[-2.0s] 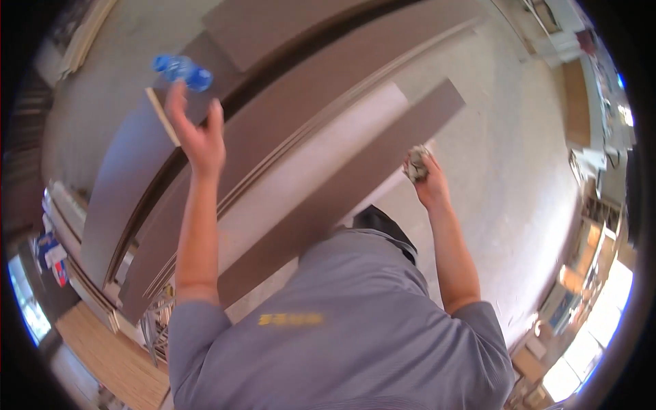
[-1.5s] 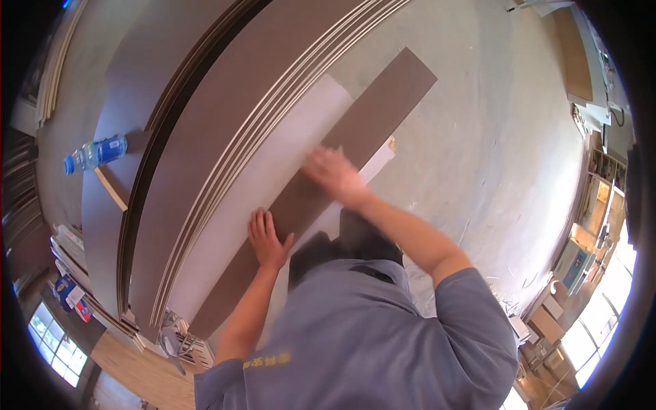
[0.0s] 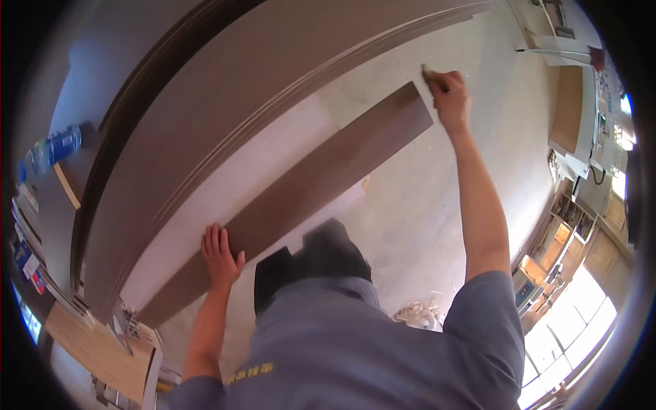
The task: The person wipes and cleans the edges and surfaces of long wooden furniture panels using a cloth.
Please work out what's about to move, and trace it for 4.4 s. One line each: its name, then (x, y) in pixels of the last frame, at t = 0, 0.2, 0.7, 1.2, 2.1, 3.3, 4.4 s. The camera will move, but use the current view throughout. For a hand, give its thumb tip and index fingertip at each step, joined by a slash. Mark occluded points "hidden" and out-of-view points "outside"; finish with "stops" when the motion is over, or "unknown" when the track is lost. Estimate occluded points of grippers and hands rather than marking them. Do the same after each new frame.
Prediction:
crumpled beige cloth: (427, 76) (400, 93) (205, 239) (186, 254) (184, 257) (185, 264) (152, 298)
left hand: (241, 250)/(224, 229) (242, 249)/(225, 227) (210, 266)/(183, 256) (191, 297)/(164, 285) (154, 304)/(143, 308) (147, 313)/(149, 309) (152, 314)/(152, 307)
right hand: (431, 81)/(429, 74) (402, 100)/(395, 87) (226, 243)/(217, 239) (197, 256)/(195, 254) (181, 257)/(180, 253) (181, 261)/(182, 258) (152, 297)/(149, 295)

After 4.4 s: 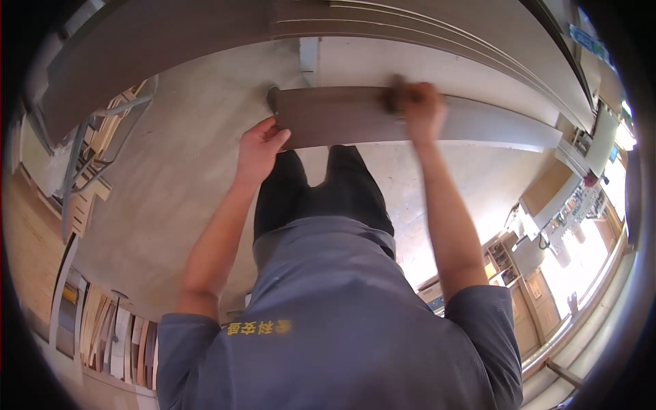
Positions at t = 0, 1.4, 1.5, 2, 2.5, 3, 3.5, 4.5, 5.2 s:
crumpled beige cloth: (395, 95) (361, 128) (406, 125) (460, 123) (494, 123) (550, 117) (587, 115) (576, 104) (584, 110)
left hand: (286, 129)/(285, 116) (251, 115)/(262, 106) (279, 119)/(275, 96) (449, 118)/(458, 90) (439, 117)/(443, 86) (428, 115)/(433, 85) (564, 81)/(571, 68) (568, 90)/(575, 78) (574, 100)/(580, 88)
right hand: (397, 95)/(399, 89) (316, 144)/(323, 108) (366, 132)/(383, 100) (502, 124)/(517, 118) (482, 130)/(493, 106) (539, 128)/(545, 121) (584, 115)/(589, 109) (576, 103)/(579, 95) (585, 107)/(583, 105)

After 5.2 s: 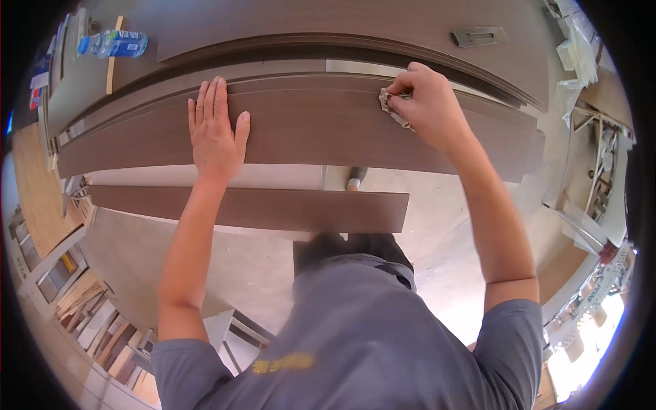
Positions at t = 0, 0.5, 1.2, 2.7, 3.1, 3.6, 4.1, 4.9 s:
crumpled beige cloth: (394, 107) (397, 111) (476, 133) (478, 139) (471, 118) hidden hidden hidden
left hand: (244, 111)/(226, 78) (250, 107)/(228, 77) (268, 95)/(265, 84) (357, 86)/(351, 84) (274, 86)/(275, 63) (202, 103)/(191, 81) (204, 97)/(192, 77) (236, 118)/(219, 83)
right hand: (383, 95)/(383, 94) (389, 89)/(391, 93) (474, 123)/(473, 113) (481, 129)/(482, 114) (454, 130)/(468, 101) (450, 121)/(482, 98) (442, 157)/(481, 141) (356, 92)/(400, 56)

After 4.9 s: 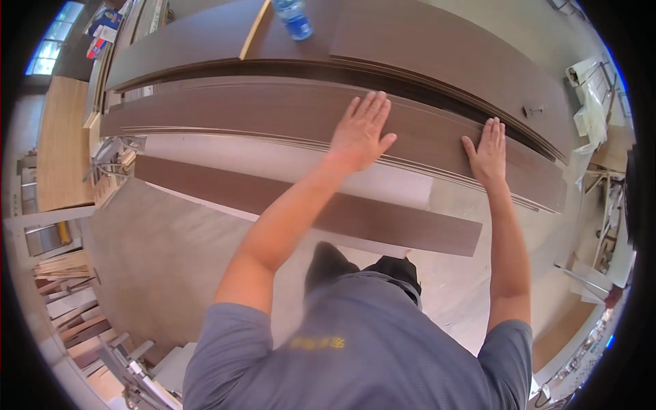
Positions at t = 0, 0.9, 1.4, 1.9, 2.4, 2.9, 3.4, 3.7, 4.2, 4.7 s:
crumpled beige cloth: hidden hidden hidden hidden hidden hidden (374, 185) (316, 224) (299, 226) hidden
long brown wooden panel: (328, 115) (328, 115) (328, 115) (328, 115) (328, 115) (328, 115) (330, 120) (294, 169) (291, 183) (287, 183)
left hand: (386, 131)/(380, 98) (156, 107)/(150, 97) (133, 125)/(137, 119) (135, 140)/(138, 129) (123, 122)/(122, 108) (201, 133)/(211, 91) (186, 146)/(195, 110) (166, 182)/(169, 152) (182, 189)/(188, 164) (188, 188)/(195, 159)
right hand: (464, 138)/(492, 119) (395, 119)/(418, 94) (188, 107)/(196, 76) (146, 111)/(151, 88) (144, 131)/(147, 108) (323, 144)/(320, 116) (390, 175)/(382, 171) (330, 206)/(329, 202) (304, 219)/(303, 218) (246, 127)/(244, 110)

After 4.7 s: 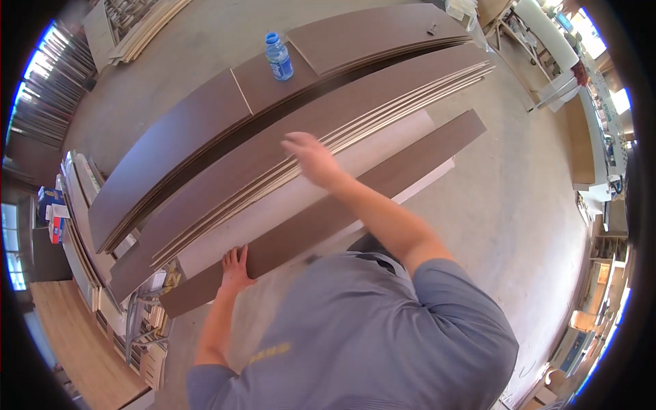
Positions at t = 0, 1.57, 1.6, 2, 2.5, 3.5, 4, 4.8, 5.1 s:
crumpled beige cloth: hidden (361, 115) (362, 114) (430, 81) (476, 62) (484, 58) (388, 90) stops
slotted metal scraper blade: (432, 30) (432, 30) (432, 30) (444, 26) (511, 58) (499, 54) (478, 47) stops
long brown wooden panel: (328, 217) (401, 171) stops
left hand: (256, 280)/(245, 247) (351, 108)/(329, 91) (353, 108)/(332, 93) (423, 76)/(404, 61) (473, 58)/(458, 43) (481, 60)/(470, 45) (383, 84)/(371, 72) (388, 81)/(374, 72) (388, 81)/(374, 71)
right hand: (299, 155)/(288, 143) (425, 47)/(418, 37) (427, 44)/(422, 33) (448, 36)/(446, 31) (514, 66)/(505, 60) (499, 50)/(490, 50) (480, 53)/(472, 46) stops

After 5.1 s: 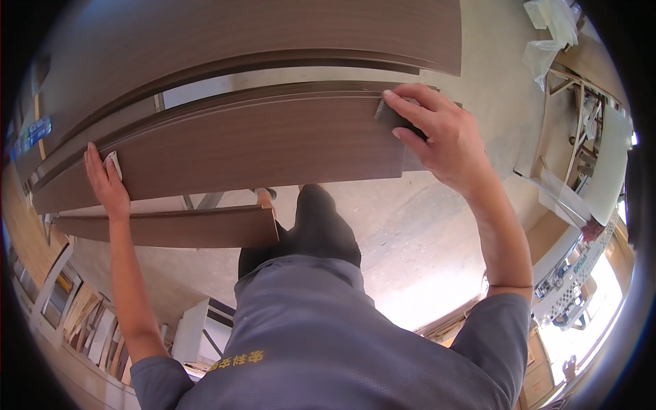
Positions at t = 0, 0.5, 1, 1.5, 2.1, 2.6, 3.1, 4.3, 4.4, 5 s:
crumpled beige cloth: (114, 165) (181, 170) (81, 174) (63, 180) (50, 190) (46, 206) (47, 209) (45, 188) (43, 198) (44, 207)
slotted metal scraper blade: (400, 120) (280, 120) (140, 148) (73, 174) (48, 189) (41, 194) (40, 194) (46, 191) (45, 191) (38, 197)
left hand: (106, 159)/(93, 142) (166, 158)/(148, 124) (76, 171)/(64, 159) (57, 180)/(50, 173) (46, 189)/(41, 181) (44, 204)/(41, 200) (47, 207)/(43, 203) (43, 185)/(38, 176) (41, 193)/(36, 187) (44, 202)/(37, 197)
right hand: (403, 129)/(390, 99) (304, 126)/(285, 100) (164, 142)/(153, 121) (83, 167)/(78, 152) (56, 185)/(53, 174) (46, 192)/(44, 183) (45, 193)/(41, 185) (51, 192)/(45, 180) (51, 192)/(46, 181) (44, 195)/(41, 187)

